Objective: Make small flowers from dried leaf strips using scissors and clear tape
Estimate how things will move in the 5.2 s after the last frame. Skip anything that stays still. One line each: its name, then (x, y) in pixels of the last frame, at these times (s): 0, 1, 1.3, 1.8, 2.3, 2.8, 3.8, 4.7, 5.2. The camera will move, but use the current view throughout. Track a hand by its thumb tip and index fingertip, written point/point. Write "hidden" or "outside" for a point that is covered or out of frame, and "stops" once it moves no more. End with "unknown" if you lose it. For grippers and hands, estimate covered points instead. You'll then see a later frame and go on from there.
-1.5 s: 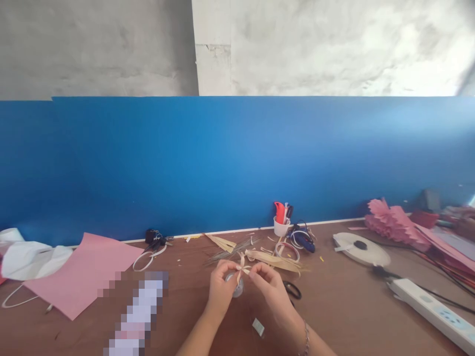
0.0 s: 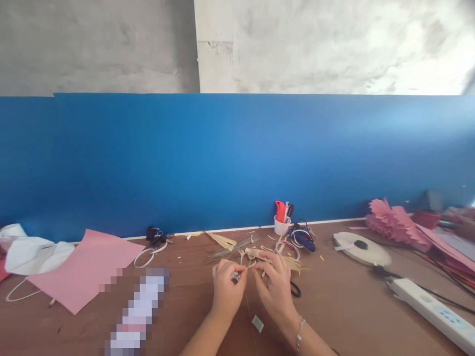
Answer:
small dried-leaf flower: (249, 264) (247, 265) (245, 265) (246, 267) (252, 270) (248, 272) (247, 263) (246, 267) (238, 262)
left hand: (244, 272)/(247, 275) (246, 267)/(247, 269) (247, 267)/(249, 274) (248, 270)/(248, 283) (253, 277)/(251, 277) (251, 276)/(250, 281) (245, 267)/(249, 275) (243, 273)/(248, 283) (235, 265)/(241, 274)
right hand: (257, 269)/(254, 271) (256, 263)/(256, 280) (252, 270)/(257, 278) (263, 258)/(253, 267) (255, 267)/(259, 275) (252, 272)/(257, 278) (256, 269)/(259, 263) (256, 271)/(255, 281) (268, 266)/(264, 273)

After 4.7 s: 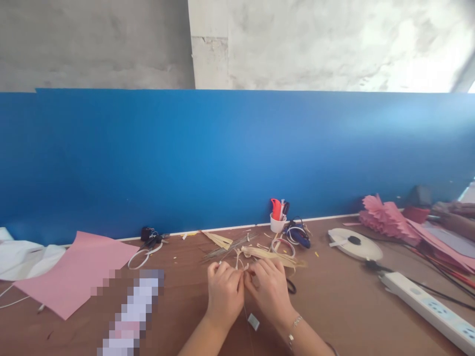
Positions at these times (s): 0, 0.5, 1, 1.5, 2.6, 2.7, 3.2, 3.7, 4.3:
small dried-leaf flower: (242, 265) (234, 261) (240, 256) (241, 260) (235, 250) (235, 251) (235, 250) (232, 250) (219, 241)
left hand: (239, 271)/(244, 281) (230, 264)/(237, 273) (240, 264)/(245, 274) (240, 263)/(242, 278) (230, 258)/(234, 256) (232, 258)/(236, 257) (230, 256)/(235, 258) (228, 257)/(234, 262) (216, 250)/(221, 251)
right hand: (252, 270)/(250, 279) (263, 265)/(259, 272) (247, 263)/(241, 264) (263, 252)/(260, 257) (240, 253)/(238, 260) (241, 253)/(237, 259) (240, 254)/(237, 260) (241, 254)/(240, 264) (253, 246)/(247, 237)

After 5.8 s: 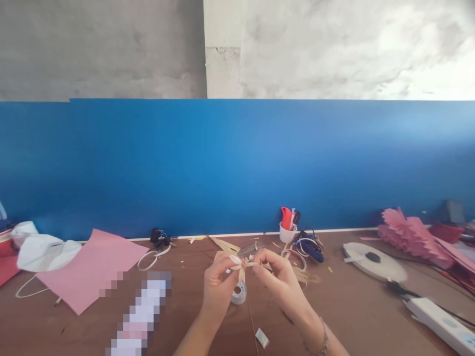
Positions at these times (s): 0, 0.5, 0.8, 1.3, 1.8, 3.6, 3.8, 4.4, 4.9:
small dried-leaf flower: (240, 262) (232, 254) (227, 255) (220, 249) (222, 252) (209, 246) (208, 245) (225, 248) (216, 245)
split dried leaf piece: (225, 245) (225, 245) (225, 245) (225, 245) (225, 245) (220, 227) (223, 228) (236, 236) (242, 248)
left hand: (242, 267)/(244, 270) (236, 259)/(237, 262) (233, 256)/(232, 259) (226, 253)/(224, 252) (227, 255)/(225, 254) (213, 250)/(213, 249) (212, 249)/(213, 248) (230, 253)/(231, 254) (222, 252)/(222, 251)
right hand: (253, 263)/(259, 274) (276, 241)/(275, 258) (291, 236)/(288, 250) (293, 234)/(291, 246) (289, 236)/(281, 243) (226, 234)/(227, 230) unknown

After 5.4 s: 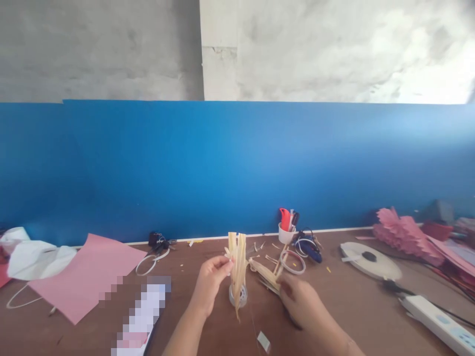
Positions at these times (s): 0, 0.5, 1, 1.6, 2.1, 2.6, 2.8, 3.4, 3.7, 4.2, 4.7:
small dried-leaf flower: (229, 255) (232, 255) (226, 254) (234, 262) (214, 247) (220, 244) (219, 242) (221, 244) stops
split dried leaf piece: (237, 265) (233, 249) (230, 253) (242, 268) (252, 239) (225, 249) (222, 243) (224, 246) stops
black-handled scissors: (281, 297) (284, 296) (290, 287) (280, 248) (293, 239) (264, 260) (271, 262) (260, 265) (259, 268) stops
left hand: (235, 262)/(235, 264) (228, 261)/(233, 260) (228, 262)/(228, 260) (239, 269)/(240, 273) (222, 255)/(221, 254) (224, 248)/(224, 248) (221, 246)/(220, 246) (223, 249)/(223, 251) stops
right hand: (285, 290)/(277, 290) (304, 310)/(285, 298) (302, 295)/(283, 277) (273, 255)/(268, 249) (271, 240)/(280, 240) (251, 266)/(254, 261) (263, 277)/(260, 272) (261, 291)/(254, 285) (260, 299)/(256, 288) (254, 306)/(257, 291) (253, 301)/(258, 290)

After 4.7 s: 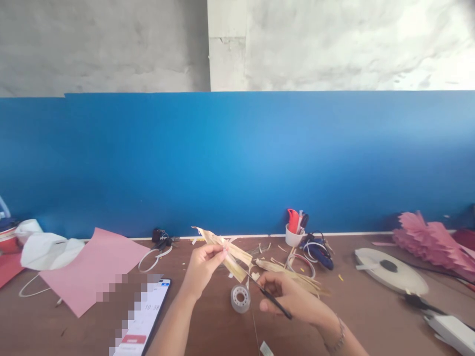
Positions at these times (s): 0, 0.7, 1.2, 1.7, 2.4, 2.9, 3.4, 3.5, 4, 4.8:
small dried-leaf flower: (226, 246) (226, 248) (229, 248) (230, 249) (233, 255) (234, 255) (228, 247) stops
split dried leaf piece: (226, 251) (227, 252) (229, 253) (230, 254) (234, 262) (235, 261) (229, 253) stops
black-handled scissors: (260, 287) (263, 290) (262, 291) (263, 291) (267, 297) (268, 297) (265, 293) stops
left hand: (228, 251)/(229, 251) (228, 253)/(228, 253) (230, 254)/(230, 255) (230, 254)/(231, 255) (235, 261)/(235, 264) (235, 262)/(234, 266) (229, 254)/(229, 255) stops
right hand: (256, 309)/(262, 298) (261, 312)/(262, 300) (260, 313)/(263, 300) (259, 313)/(262, 300) (266, 326)/(268, 310) (269, 327)/(268, 307) (267, 327)/(267, 302) (266, 326)/(266, 302) (265, 320)/(268, 302) (264, 315)/(267, 300)

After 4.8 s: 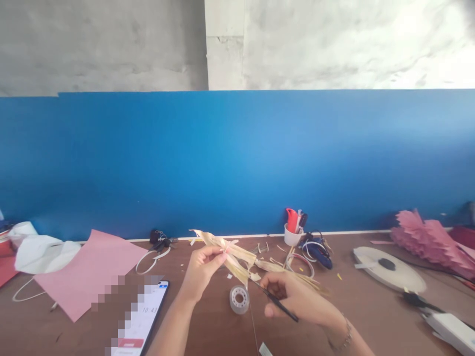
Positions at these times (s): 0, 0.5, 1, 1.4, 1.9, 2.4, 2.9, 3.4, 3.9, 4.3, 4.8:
small dried-leaf flower: (226, 248) (227, 247) (226, 247) (226, 245) (229, 246) (230, 246) (224, 242) (223, 241) (223, 243) (224, 244) (239, 256)
split dried leaf piece: (228, 253) (228, 252) (229, 251) (229, 250) (231, 250) (231, 250) (226, 246) (224, 246) (225, 248) (226, 249) (240, 262)
black-handled scissors: (265, 291) (266, 291) (268, 290) (268, 289) (267, 288) (266, 286) (267, 282) (274, 284) (277, 288) (277, 288) (274, 292)
left hand: (228, 254)/(228, 255) (228, 254)/(228, 254) (227, 253)/(229, 252) (227, 251)/(229, 250) (231, 252)/(233, 251) (231, 251)/(233, 251) (227, 248)/(227, 246) (225, 248)/(225, 245) (224, 250)/(226, 248) (227, 250)/(228, 250) (239, 259)/(241, 261)
right hand: (263, 316)/(266, 301) (263, 317)/(266, 301) (265, 315)/(267, 299) (265, 313)/(266, 298) (264, 311)/(267, 297) (262, 309)/(265, 295) (272, 312)/(266, 287) (273, 301)/(273, 288) (282, 310)/(279, 293) (283, 311)/(278, 295) (278, 312)/(275, 294)

